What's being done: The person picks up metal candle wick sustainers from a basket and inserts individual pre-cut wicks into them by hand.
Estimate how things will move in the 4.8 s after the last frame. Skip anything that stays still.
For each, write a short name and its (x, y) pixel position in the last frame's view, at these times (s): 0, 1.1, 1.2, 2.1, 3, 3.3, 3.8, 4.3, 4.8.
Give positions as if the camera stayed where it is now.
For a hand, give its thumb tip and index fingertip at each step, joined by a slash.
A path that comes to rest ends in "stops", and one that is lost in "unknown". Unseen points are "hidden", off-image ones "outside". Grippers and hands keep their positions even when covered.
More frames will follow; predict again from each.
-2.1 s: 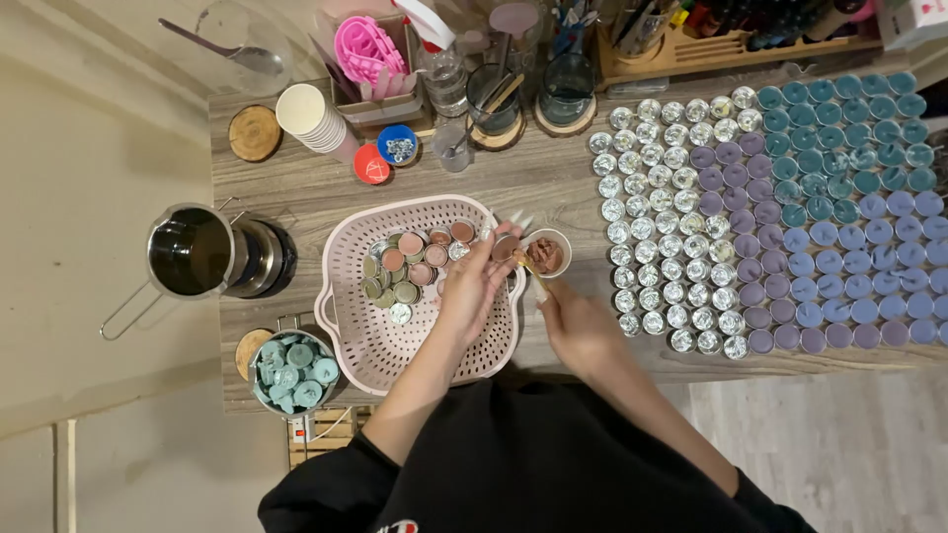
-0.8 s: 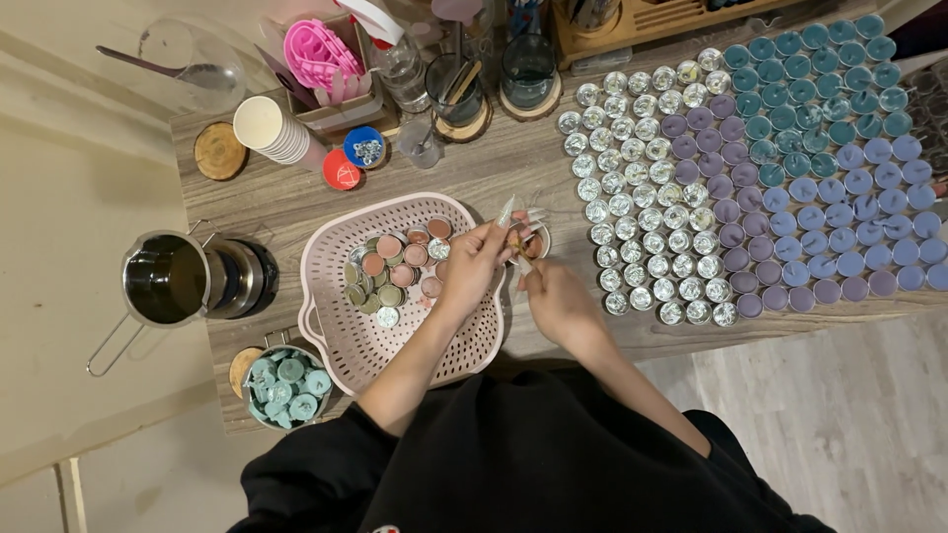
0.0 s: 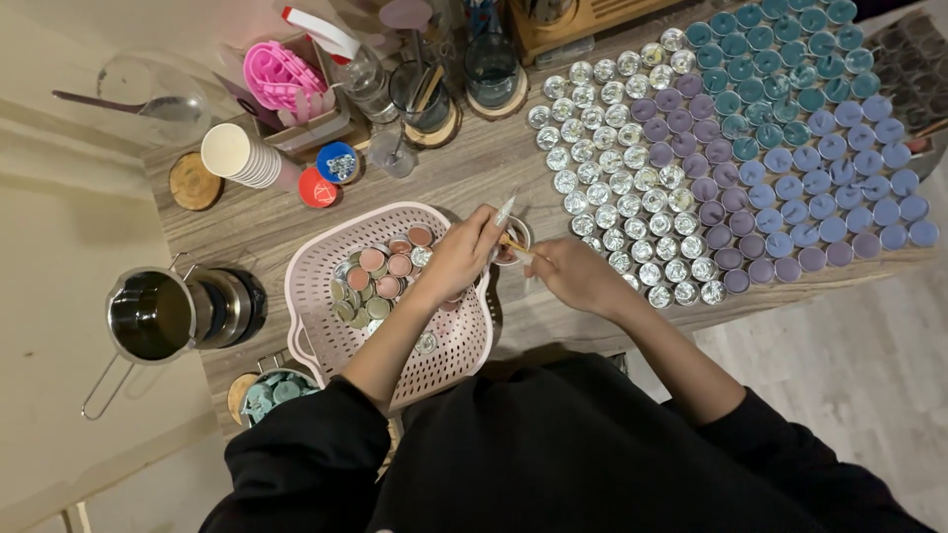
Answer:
left hand: (503, 221)/(500, 227) (487, 210)/(509, 230) (490, 213)/(511, 230) (484, 217)/(514, 215) (493, 225)/(516, 229) (498, 218)/(517, 217) (502, 224)/(507, 229) (502, 217)/(497, 228) (505, 217)/(502, 223)
right hand: (536, 261)/(533, 275) (545, 263)/(537, 275) (539, 263)/(533, 274) (531, 265)/(526, 285) (520, 266)/(511, 283) (524, 257)/(515, 277) (528, 260)/(523, 270) (527, 265)/(525, 265) (538, 264)/(539, 264)

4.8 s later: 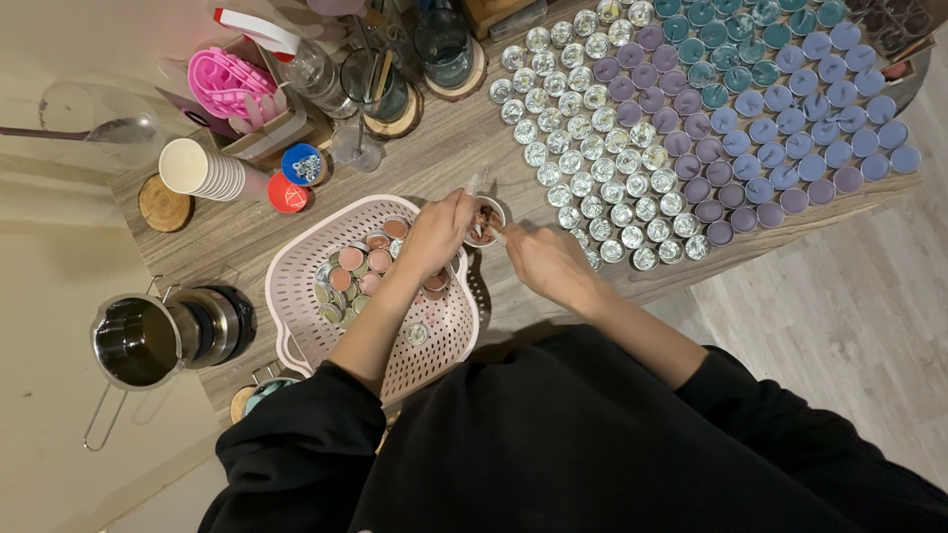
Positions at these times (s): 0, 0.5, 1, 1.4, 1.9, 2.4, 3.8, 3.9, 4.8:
metal tealight tin with pink wax residue: (474, 219) (435, 214) (430, 222) (425, 211) (420, 221) (450, 232) (550, 285) (559, 290) (623, 281)
left hand: (469, 198)/(470, 205) (420, 182)/(460, 216) (426, 187)/(446, 202) (436, 187)/(438, 176) (401, 204)/(432, 198) (438, 218)/(433, 194) (551, 262)/(558, 238) (558, 266)/(566, 243) (549, 288)/(545, 249)
right hand: (510, 240)/(511, 240) (522, 243)/(525, 236) (523, 244)/(521, 244) (504, 236)/(508, 222) (496, 238)/(516, 214) (524, 231)/(551, 213) (573, 282)/(558, 289) (582, 283)/(565, 292) (637, 281)/(631, 290)

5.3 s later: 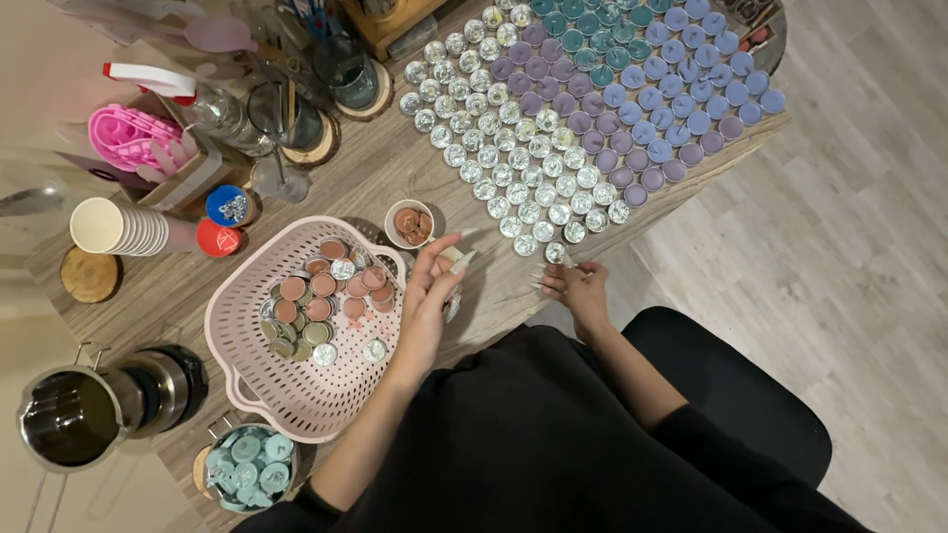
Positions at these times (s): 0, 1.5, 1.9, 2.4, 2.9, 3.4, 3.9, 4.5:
cream-handled scraping tool: (449, 253) (449, 253) (449, 253) (428, 254) (430, 247) (437, 250) stops
metal tealight tin with pink wax residue: (292, 289) (292, 289) (292, 289) (292, 289) (292, 289) (296, 307) (297, 309) (305, 312)
left hand: (459, 270)/(459, 238) (293, 329)/(280, 328) (324, 334)/(280, 333) (326, 339)/(283, 315) (318, 338)/(277, 315) (302, 316)/(257, 304) (301, 318)/(267, 308) (269, 318)/(293, 309)
right hand: (568, 266)/(579, 265) (623, 229)/(639, 228) (540, 221)/(556, 200) (427, 266)/(452, 252) (429, 253)/(439, 246) (439, 258)/(436, 245) (436, 261)/(439, 250) (434, 260)/(442, 252)

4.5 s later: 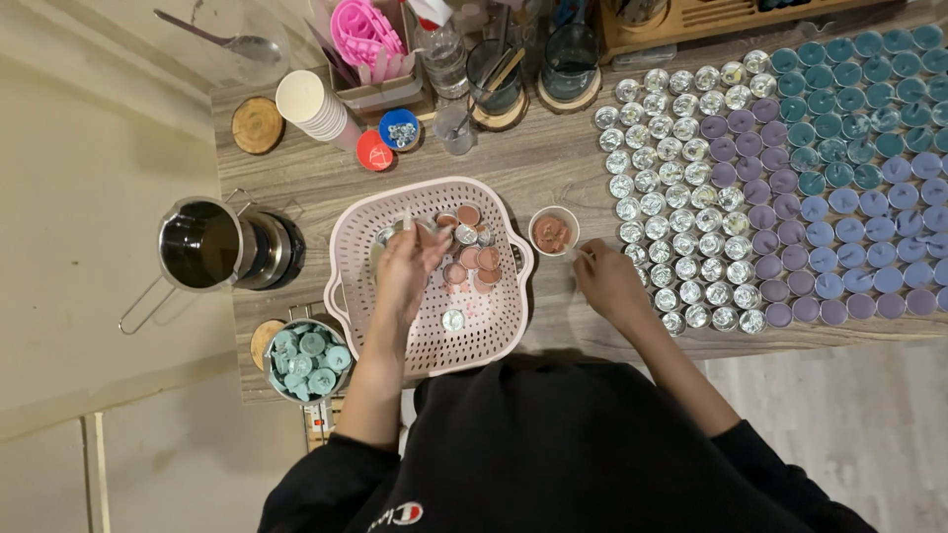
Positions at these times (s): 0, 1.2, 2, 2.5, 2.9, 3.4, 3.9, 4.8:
cream-handled scraping tool: (582, 253) (590, 246) (605, 246) (593, 257) (590, 255) (581, 251) (560, 253) (553, 255)
metal tealight tin with pink wax residue: (427, 235) (548, 227) (545, 228) (487, 232) (500, 239) (507, 222) (526, 216) (541, 229)
left hand: (408, 227)/(427, 230) (547, 245)/(561, 209) (545, 244)/(561, 211) (476, 196)/(493, 207) (478, 227)/(503, 220) (485, 218)/(508, 212) (508, 213)/(526, 213) (534, 215)/(547, 207)
right hand: (577, 260)/(583, 256) (606, 254)/(605, 241) (618, 257)/(619, 247) (598, 269)/(599, 254) (597, 270)/(596, 254) (584, 256)/(578, 267) (560, 263)/(559, 262) (569, 260)/(558, 272)

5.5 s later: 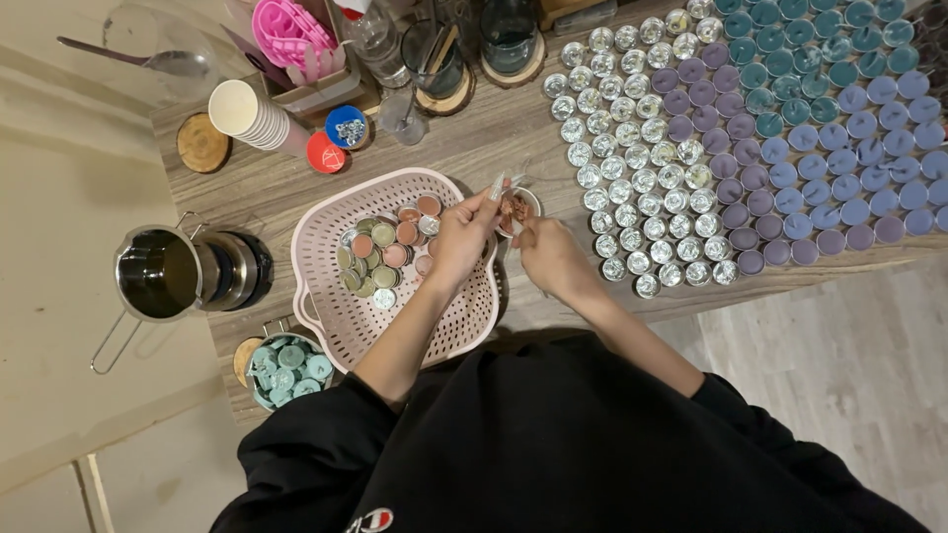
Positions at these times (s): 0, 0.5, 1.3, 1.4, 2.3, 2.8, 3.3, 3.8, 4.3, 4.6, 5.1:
cream-handled scraping tool: (520, 228) (532, 219) (537, 218) (536, 218) (542, 215) (552, 209) (544, 222) (538, 219) (545, 219) (549, 215) (548, 224)
left hand: (498, 192)/(511, 179) (511, 188)/(517, 172) (521, 185)/(517, 189) (520, 184)/(517, 192) (513, 182)/(508, 197) (509, 174)/(501, 203) (509, 178)/(514, 198) (511, 177)/(504, 211) (519, 179)/(500, 216) (521, 180)/(502, 217) (514, 174)/(505, 201)
right hand: (529, 233)/(521, 243) (541, 224)/(529, 242) (546, 221)/(541, 234) (540, 220)/(540, 234) (552, 222)/(541, 214) (559, 215)/(554, 222) (556, 225)/(545, 228) (544, 221)/(535, 236) (556, 226)/(544, 218) (559, 225)/(550, 214) (556, 230)/(547, 243)

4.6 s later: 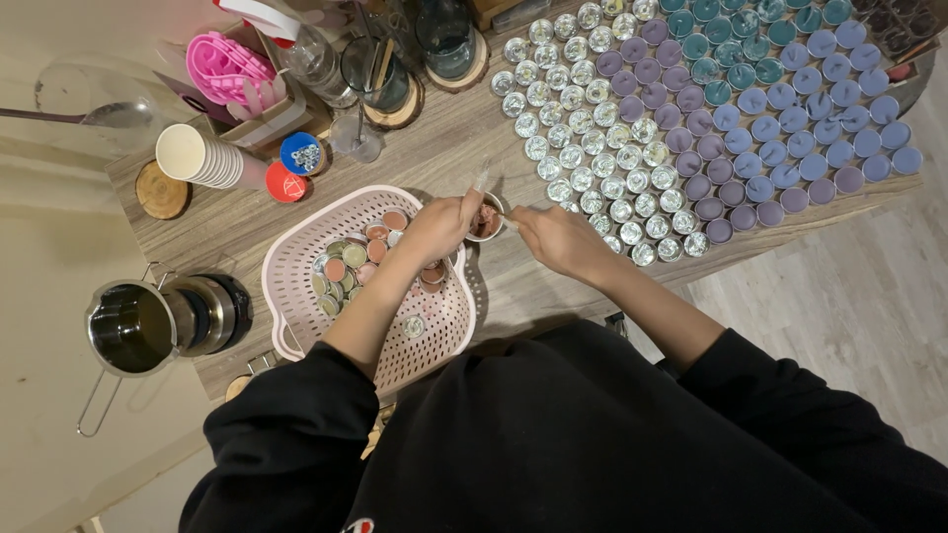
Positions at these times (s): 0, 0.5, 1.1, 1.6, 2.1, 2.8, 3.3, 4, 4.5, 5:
cream-handled scraping tool: (508, 219) (510, 227) (528, 252) (516, 227) (513, 227) (521, 225) (509, 228) (493, 216) (519, 211) (519, 211)
metal tealight tin with pink wax residue: (474, 216) (473, 211) (477, 211) (472, 211) (471, 211) (464, 203) (460, 207) (427, 239) (456, 248) (537, 276)
left hand: (475, 188)/(466, 226) (468, 183)/(467, 209) (471, 179)/(472, 213) (468, 183)/(464, 199) (468, 186)/(453, 221) (462, 171)/(454, 225) (450, 209)/(467, 199) (436, 261)/(424, 217) (472, 273)/(463, 229) (527, 306)/(527, 276)
right hand: (519, 227)/(509, 217) (519, 232)/(513, 245) (512, 234)/(505, 253) (525, 234)/(519, 250) (521, 234)/(512, 218) (527, 232)/(531, 220) (513, 239)/(516, 220) (494, 220)/(507, 178) (531, 250)/(545, 209) (542, 287)/(547, 252)

